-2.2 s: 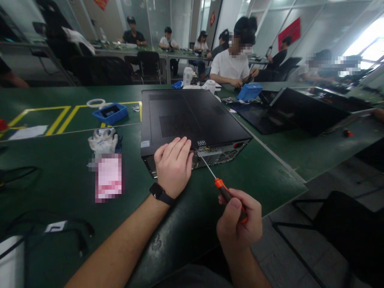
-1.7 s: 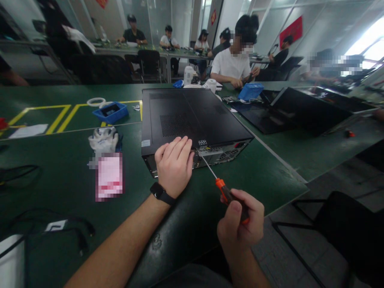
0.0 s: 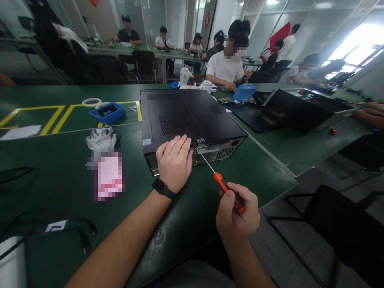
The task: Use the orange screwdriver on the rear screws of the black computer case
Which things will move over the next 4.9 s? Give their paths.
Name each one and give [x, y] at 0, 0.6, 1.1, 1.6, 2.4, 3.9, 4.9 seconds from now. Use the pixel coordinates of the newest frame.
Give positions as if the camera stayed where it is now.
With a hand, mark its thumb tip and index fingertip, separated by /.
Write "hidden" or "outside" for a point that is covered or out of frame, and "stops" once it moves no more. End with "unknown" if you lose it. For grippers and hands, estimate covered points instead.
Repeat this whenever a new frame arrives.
right hand: [226, 191]/[228, 184] [225, 187]/[226, 184] [224, 185]/[224, 183] [230, 184]/[229, 181] [225, 192]/[231, 183] stops

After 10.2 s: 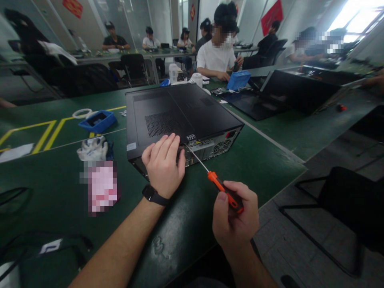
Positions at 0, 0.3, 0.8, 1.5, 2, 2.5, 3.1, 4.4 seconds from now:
right hand: [221, 194]/[224, 184] [223, 195]/[225, 183] [221, 195]/[226, 182] [222, 192]/[224, 182] [224, 192]/[227, 180] [225, 193]/[225, 183] [227, 191]/[226, 180] [228, 187]/[225, 185]

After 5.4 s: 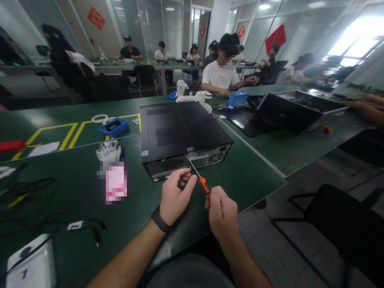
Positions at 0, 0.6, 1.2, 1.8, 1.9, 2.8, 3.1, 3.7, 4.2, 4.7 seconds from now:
left hand: [195, 177]/[194, 171] [206, 188]/[208, 190] [201, 187]/[208, 190] [202, 197]/[207, 191] [202, 196]/[207, 192] [200, 194]/[206, 192] [202, 199]/[205, 193] [202, 199]/[204, 194] [201, 198]/[205, 193] [202, 199]/[208, 191]
right hand: [214, 190]/[210, 204] [226, 164]/[227, 171] [202, 124]/[213, 123] [203, 120]/[213, 119] stops

